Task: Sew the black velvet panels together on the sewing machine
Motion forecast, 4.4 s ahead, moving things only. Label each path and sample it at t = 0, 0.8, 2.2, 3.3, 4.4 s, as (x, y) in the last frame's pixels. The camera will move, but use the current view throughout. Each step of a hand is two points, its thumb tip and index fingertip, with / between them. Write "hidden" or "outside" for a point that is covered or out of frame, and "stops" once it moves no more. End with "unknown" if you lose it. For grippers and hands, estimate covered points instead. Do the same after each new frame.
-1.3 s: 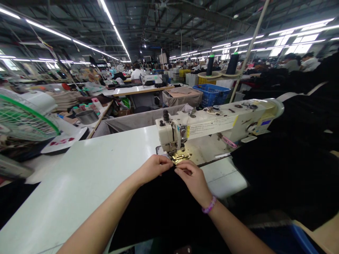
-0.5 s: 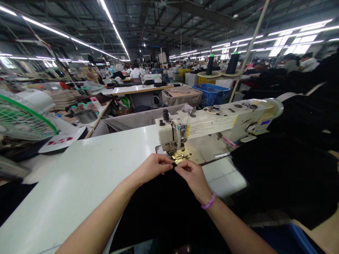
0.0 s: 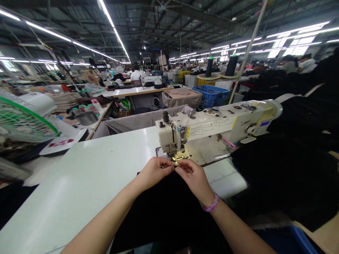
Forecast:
black velvet panel: (162, 213) (159, 209) (166, 213) (100, 247) (157, 198)
left hand: (175, 169)/(176, 172) (139, 180)/(133, 180) (136, 177)/(136, 177) unknown
right hand: (176, 168)/(176, 166) (196, 166)/(197, 165) (206, 168)/(206, 165) (180, 240)/(183, 234) (194, 211)/(184, 214)

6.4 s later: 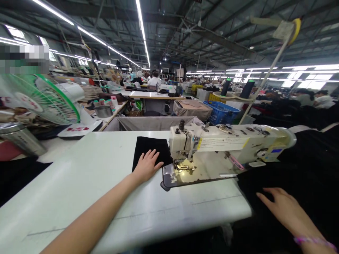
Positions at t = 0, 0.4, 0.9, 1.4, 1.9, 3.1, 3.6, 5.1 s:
black velvet panel: (151, 152) (145, 155) (157, 157) stops
black velvet panel: (289, 194) (285, 199) hidden hidden hidden (187, 243) (174, 214) (173, 222)
left hand: (161, 162)/(159, 153) (159, 173)/(162, 167) (222, 216)/(213, 196) (211, 189)/(204, 188) (198, 214)/(188, 171) unknown
right hand: (259, 189)/(261, 189) (268, 193)/(269, 198) unknown

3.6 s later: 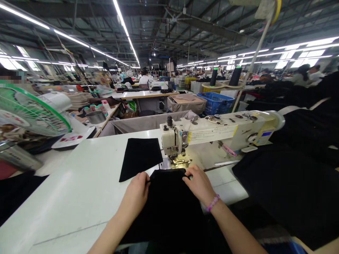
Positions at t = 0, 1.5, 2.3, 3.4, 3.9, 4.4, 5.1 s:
black velvet panel: (140, 156) (140, 156) (140, 156) (140, 156) (121, 152) (112, 156) (110, 155)
black velvet panel: (167, 208) (160, 212) (145, 209) (154, 202) (154, 198) (151, 182) (149, 158)
left hand: (146, 182)/(147, 184) (131, 188)/(122, 189) (147, 166)/(136, 167) (170, 161)/(167, 161) (125, 157)/(123, 163) (120, 165)/(113, 163) (119, 165)/(112, 162)
right hand: (186, 179)/(186, 179) (194, 178)/(195, 175) (192, 208)/(191, 203) (191, 214)/(182, 217) (189, 215)/(182, 218) (182, 194)/(177, 196) (176, 171)/(172, 170)

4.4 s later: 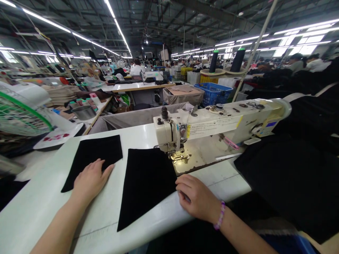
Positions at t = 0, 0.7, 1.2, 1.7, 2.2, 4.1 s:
black velvet panel: (95, 158) (93, 157) (49, 252) outside hidden hidden
black velvet panel: (147, 182) (144, 155) (145, 148) stops
left hand: (112, 165)/(104, 162) (111, 165)/(103, 162) (115, 206)/(118, 210) (110, 185)/(106, 188) (97, 180)/(99, 181) (168, 172)/(167, 174)
right hand: (181, 193)/(175, 196) (174, 167)/(170, 167) (184, 193)/(180, 193) (151, 194)/(152, 193) (151, 197)/(151, 198) (289, 173)/(278, 173)

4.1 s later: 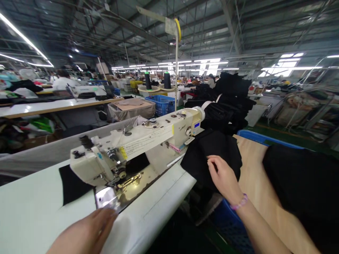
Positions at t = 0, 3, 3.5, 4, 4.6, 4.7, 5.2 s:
black velvet panel: (212, 155) outside outside outside (130, 237) (129, 248) (131, 241)
right hand: (209, 163)/(205, 165) (121, 226)/(113, 188) unknown

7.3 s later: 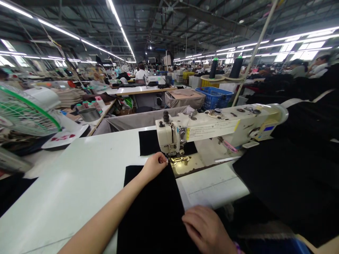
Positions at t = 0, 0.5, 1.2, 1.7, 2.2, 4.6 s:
black velvet panel: (150, 210) (150, 199) (147, 173) (145, 156) (141, 154) hidden
left hand: (165, 164)/(165, 164) (165, 160)/(165, 156) (172, 197)/(178, 192) (168, 171)/(171, 169) (160, 159)/(160, 153) (206, 211)/(222, 196)
right hand: (190, 221)/(181, 223) (191, 216)/(179, 217) (181, 192)/(174, 190) (174, 168)/(171, 168) (182, 181)/(176, 179) (275, 175)/(273, 178)

